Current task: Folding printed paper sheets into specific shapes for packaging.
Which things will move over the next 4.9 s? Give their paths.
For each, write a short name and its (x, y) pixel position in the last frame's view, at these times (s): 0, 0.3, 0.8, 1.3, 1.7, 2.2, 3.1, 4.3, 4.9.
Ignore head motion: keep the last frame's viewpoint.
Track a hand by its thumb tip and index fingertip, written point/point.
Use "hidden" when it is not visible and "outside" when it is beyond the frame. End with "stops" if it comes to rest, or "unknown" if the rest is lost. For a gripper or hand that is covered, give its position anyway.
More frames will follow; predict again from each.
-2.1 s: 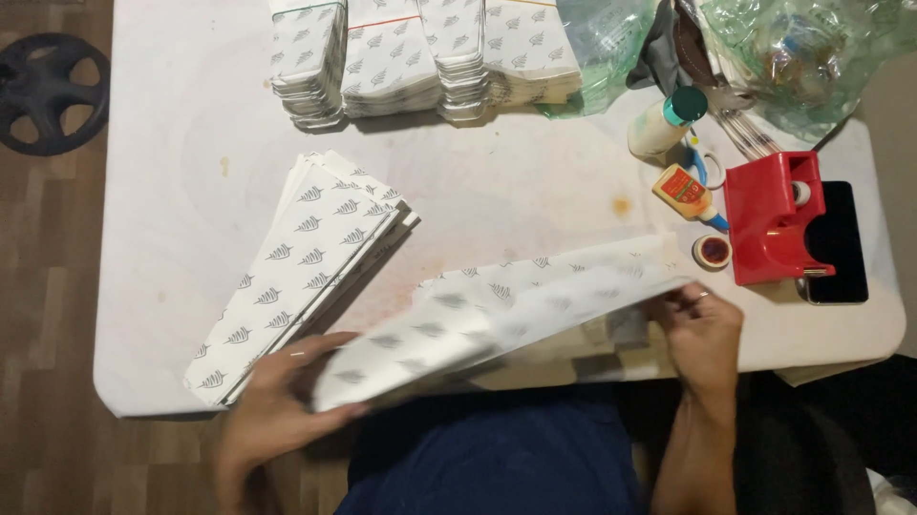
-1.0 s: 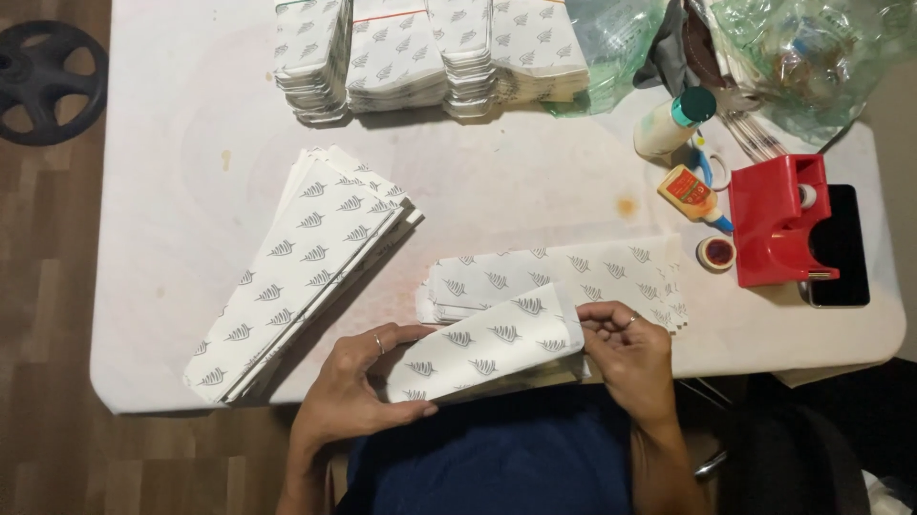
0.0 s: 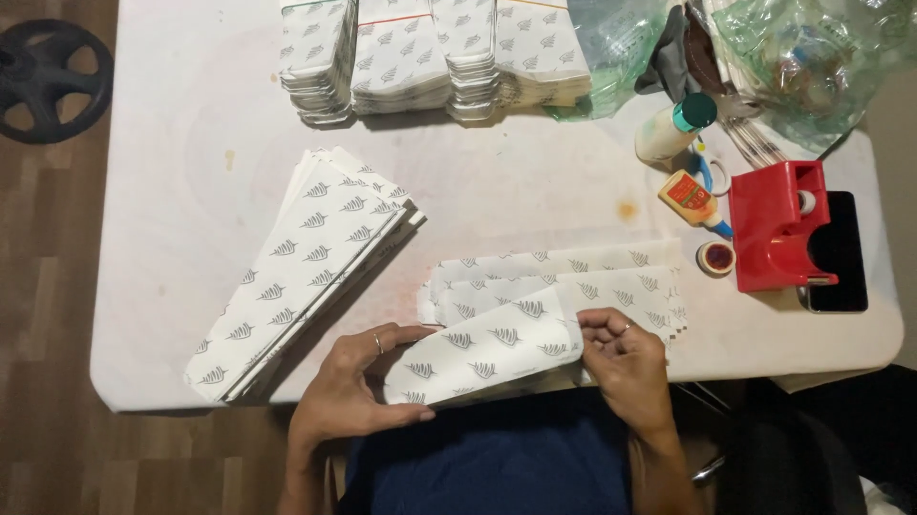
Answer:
bunch of folded leaf-print sheets: (483, 351) (392, 353) (455, 357) (439, 359) (346, 347) (480, 349) (296, 344) (320, 327) (580, 297)
folded leaf-print sheet: hidden (578, 326) (569, 295) hidden hidden hidden hidden hidden hidden
folded leaf-print sheet: hidden hidden hidden (584, 329) (557, 294) (572, 282) hidden hidden hidden
left hand: (436, 416)/(431, 329) (345, 413)/(336, 339) (408, 412)/(405, 339) (395, 408)/(391, 334) (301, 419)/(278, 347) (430, 410)/(424, 325) (255, 426)/(223, 354) (271, 417)/(244, 336) (348, 292)/(294, 238)
right hand: (576, 338)/(574, 323) (640, 318)/(655, 296) (551, 355)/(544, 327) (614, 327)/(624, 303) (681, 286)/(678, 285) (563, 330)/(564, 308) (690, 291)/(691, 275) (700, 281)/(700, 266) (674, 317)/(679, 283)

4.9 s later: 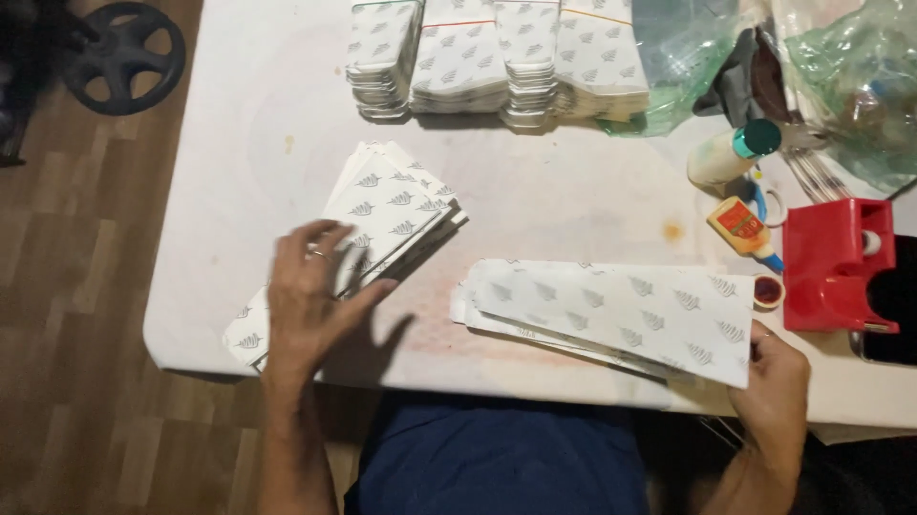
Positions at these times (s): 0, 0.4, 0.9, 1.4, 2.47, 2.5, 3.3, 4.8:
bunch of folded leaf-print sheets: (616, 315) (587, 314) (587, 314) (587, 314) hidden hidden hidden hidden
bunch of folded leaf-print sheets: (358, 229) (342, 248) (331, 253) (314, 252) (462, 336) (447, 334) (528, 354) (347, 329)
folded leaf-print sheet: hidden hidden hidden hidden (621, 334) (623, 331) (613, 300) hidden
left hand: (391, 283)/(347, 225) (369, 292)/(311, 231) (353, 306)/(294, 235) (304, 299)/(264, 257) (412, 386)/(415, 307) (397, 383)/(399, 306) (472, 400)/(479, 326) (303, 392)/(290, 320)
right hand: (713, 347)/(722, 313) (570, 326)/(576, 271) (554, 326)/(580, 262) (594, 315)/(620, 261) (663, 333)/(670, 313) (678, 335)/(687, 312) (617, 352)/(619, 337) (726, 317)/(731, 304)

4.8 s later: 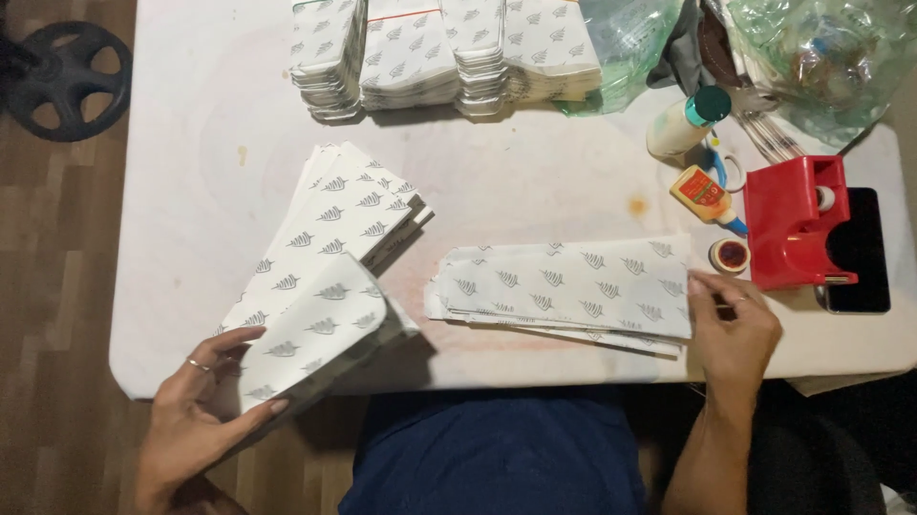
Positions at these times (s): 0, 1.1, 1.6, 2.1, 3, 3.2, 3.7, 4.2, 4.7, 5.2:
bunch of folded leaf-print sheets: (318, 336) (349, 343) (495, 347) (330, 348) (568, 277) (576, 270) hidden hidden hidden hidden
folded leaf-print sheet: hidden hidden hidden hidden hidden (767, 342) (640, 328) (288, 310) (492, 327) (519, 326)
left hand: (280, 404)/(258, 333) (309, 402)/(290, 328) (440, 392)/(443, 321) (292, 403)/(269, 331) (532, 323)/(541, 233) (543, 335)/(505, 210) (517, 312)/(560, 298) (264, 393)/(215, 306) (424, 390)/(429, 304) (458, 384)/(467, 301)
right hand: (696, 284)/(699, 271) (712, 287)/(722, 267) (573, 336)/(576, 314) (685, 293)/(694, 277) unknown

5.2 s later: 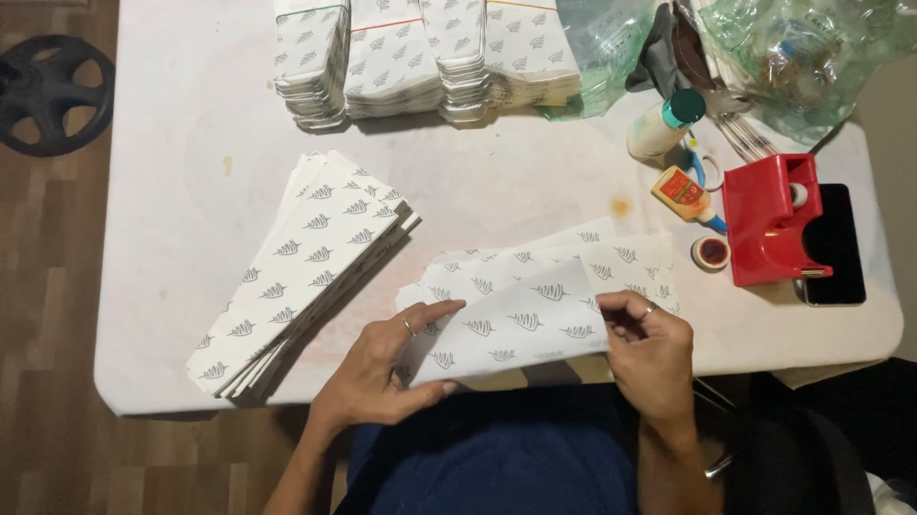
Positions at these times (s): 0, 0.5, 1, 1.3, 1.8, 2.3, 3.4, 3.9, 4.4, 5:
bunch of folded leaf-print sheets: (294, 279) (294, 279) (294, 279) (294, 279) (294, 279) (294, 279) (463, 329) (444, 343) (428, 334) (432, 335)
pile of folded leaf-print sheets: (552, 257) (552, 257) (534, 291) (530, 294) (537, 281) stops
folded leaf-print sheet: (509, 326) (552, 283) hidden hidden hidden hidden hidden hidden hidden hidden
folded leaf-print sheet: hidden hidden hidden hidden hidden hidden hidden (581, 305) (555, 277) hidden
left hand: (451, 385)/(457, 303) (491, 341)/(497, 249) (480, 318)/(524, 233) (488, 320)/(534, 239) (518, 296)/(517, 248) (448, 274)/(435, 230) (432, 386)/(431, 306) (397, 400)/(408, 313) (376, 395)/(378, 312) (374, 391)/(384, 310)
right hand: (589, 326)/(590, 296) (680, 269)/(684, 267) (581, 338)/(533, 244) (588, 337)/(550, 245) (526, 301)/(523, 254) (614, 302)/(635, 247) (548, 317)/(554, 275) (637, 334)/(623, 293) (626, 306)/(621, 295) (661, 304)/(656, 282)

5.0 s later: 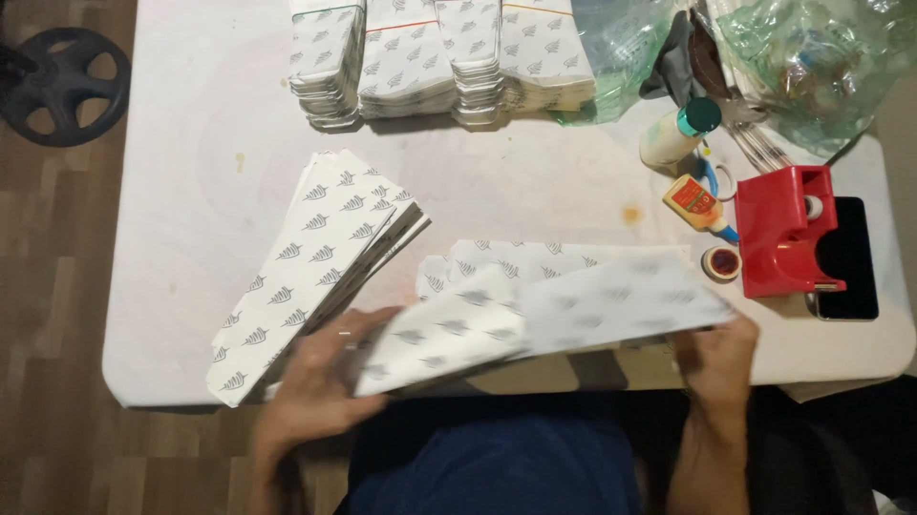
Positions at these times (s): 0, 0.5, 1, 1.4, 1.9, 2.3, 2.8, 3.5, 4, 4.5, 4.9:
bunch of folded leaf-print sheets: (437, 336) (457, 342) (439, 340) (372, 335) (503, 348) (412, 335) (452, 342) (387, 340) (465, 349) (437, 344) (385, 335)
folded leaf-print sheet: (616, 300) (565, 271) hidden hidden hidden hidden hidden hidden hidden hidden hidden
folded leaf-print sheet: hidden hidden (596, 309) (565, 284) (565, 284) hidden hidden hidden hidden hidden hidden
folded leaf-print sheet: hidden hidden hidden hidden hidden (601, 293) (570, 274) hidden hidden hidden hidden
folded leaf-print sheet: hidden hidden hidden hidden hidden hidden hidden (599, 305) (573, 278) hidden hidden
folded leaf-print sheet: hidden hidden hidden hidden hidden hidden hidden hidden hidden (618, 304) (695, 326)
left hand: (379, 391)/(391, 310) (401, 389)/(412, 314) (378, 391)/(399, 311) (326, 398)/(320, 321) (431, 395)/(459, 314) (348, 393)/(356, 318) (374, 397)/(392, 325) (318, 398)/(328, 326) (383, 391)/(406, 321) (367, 386)/(386, 323) (316, 387)/(327, 333)
right hand: (670, 312)/(665, 289) (615, 316)/(613, 310) (646, 321)/(642, 299) (707, 297)/(710, 284) (597, 328)/(600, 306) (674, 300)/(681, 292) (615, 321)/(612, 310) (673, 297)/(682, 274) (565, 346)/(570, 314) (665, 310)/(672, 296) (744, 301)/(758, 279)

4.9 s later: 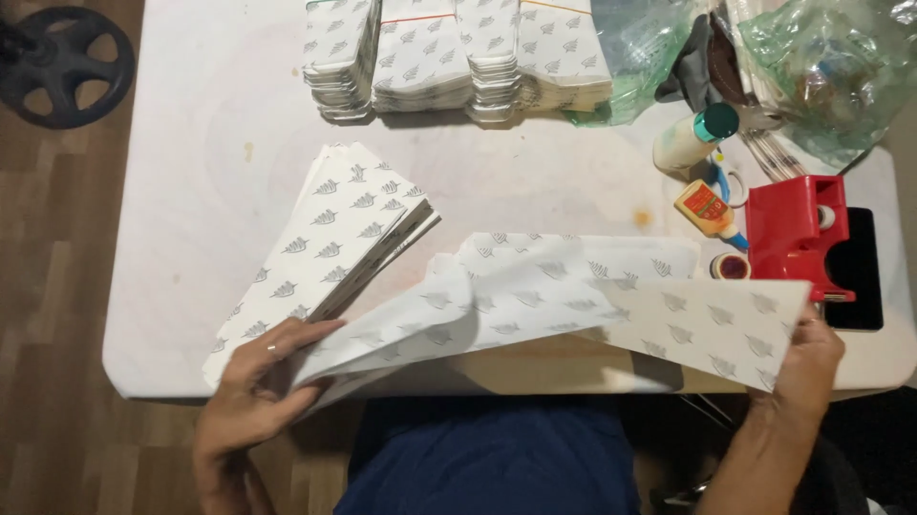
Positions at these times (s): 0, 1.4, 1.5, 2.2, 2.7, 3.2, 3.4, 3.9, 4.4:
bunch of folded leaf-print sheets: (394, 329) (590, 264) (588, 271) (546, 273) (546, 273) hidden hidden hidden hidden
bunch of folded leaf-print sheets: (308, 260) (308, 260) (308, 260) (302, 247) (286, 254) (479, 330) (502, 335) (345, 309) (478, 339)
folded leaf-print sheet: (702, 329) (902, 391) (916, 396) hidden hidden hidden hidden hidden hidden
left hand: (324, 379)/(337, 325) (551, 316)/(578, 222) (547, 312)/(583, 231) (351, 303)/(280, 233) (321, 296)/(253, 226) (455, 387)/(452, 284) (448, 404)/(447, 293) (307, 385)/(296, 289) (418, 401)/(436, 306)

